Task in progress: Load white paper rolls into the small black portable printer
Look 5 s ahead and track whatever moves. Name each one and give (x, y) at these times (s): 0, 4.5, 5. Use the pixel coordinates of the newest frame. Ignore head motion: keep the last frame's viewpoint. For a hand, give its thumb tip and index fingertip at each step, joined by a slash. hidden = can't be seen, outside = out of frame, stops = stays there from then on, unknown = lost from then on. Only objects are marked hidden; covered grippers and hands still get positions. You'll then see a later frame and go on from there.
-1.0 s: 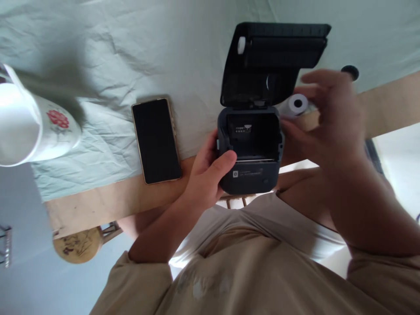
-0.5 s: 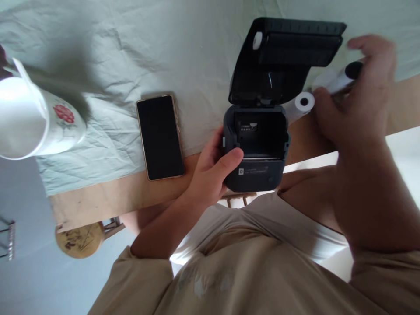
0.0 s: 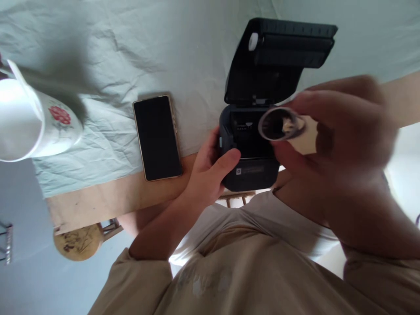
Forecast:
white paper roll with wide core: (282, 124) (354, 83) (354, 83)
left hand: (247, 144)/(235, 129) (231, 136)/(233, 131) unknown

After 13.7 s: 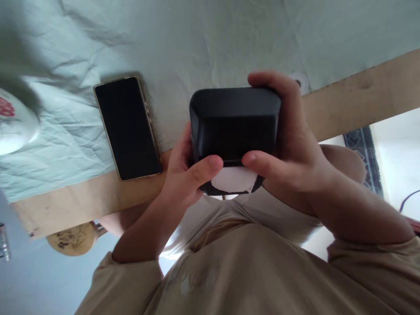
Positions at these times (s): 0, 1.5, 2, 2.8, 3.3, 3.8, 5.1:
small black portable printer: (234, 138) (263, 177) (283, 205) (243, 201) (243, 198) (245, 199) (242, 201)
white paper roll with wide core: (234, 179) (252, 207) (265, 229) (242, 214) (242, 208) (244, 200) hidden
right hand: (237, 162)/(241, 80) (264, 205)/(269, 131) (278, 238)/(287, 167) (252, 213)/(252, 183) (247, 208)/(252, 185) (253, 199)/(250, 193) unknown

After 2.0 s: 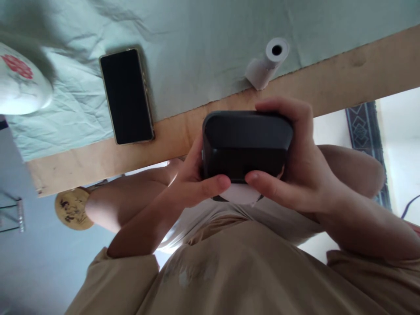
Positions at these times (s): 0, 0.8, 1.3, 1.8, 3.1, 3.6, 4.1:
small black portable printer: (245, 152) (231, 182) (232, 181) (234, 182) (231, 184) stops
white paper roll with wide core: (240, 192) (231, 196) (232, 193) (235, 185) hidden hidden (314, 86)
right hand: (241, 185)/(250, 116) (239, 193)/(241, 164) (235, 189)/(241, 167) (241, 180)/(239, 175) unknown

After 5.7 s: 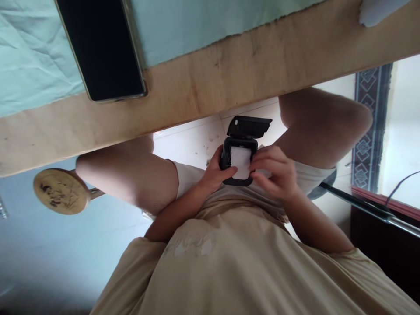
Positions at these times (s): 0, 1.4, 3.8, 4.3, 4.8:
white paper roll with narrow core: (240, 160) (237, 174) (265, 15) (267, 18) (267, 18)
white paper roll with wide core: (382, 10) (382, 10) (382, 10) (301, 107) (268, 146)
left hand: (240, 167)/(231, 148) (222, 146)/(230, 147) (235, 148)/(231, 150) (232, 148)/(231, 148) (231, 148)/(230, 148)
right hand: (249, 167)/(249, 166) (241, 165)/(247, 138) (251, 56)/outside unknown

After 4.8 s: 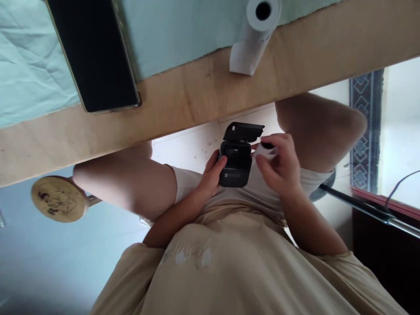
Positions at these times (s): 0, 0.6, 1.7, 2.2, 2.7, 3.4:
white paper roll with wide core: (264, 151) (239, 154) (240, 166) (236, 176) (234, 172) (242, 164)
left hand: (228, 154)/(228, 154) (229, 154)/(228, 154) (241, 173)/(231, 151) (232, 161)/(229, 152) (216, 147)/(224, 149) (235, 156)/(233, 153)
right hand: (259, 156)/(260, 140) (243, 158)/(239, 154) (271, 148)/(278, 125) (235, 166)/(239, 141) (237, 161)/(242, 137) (255, 153)/(260, 158)

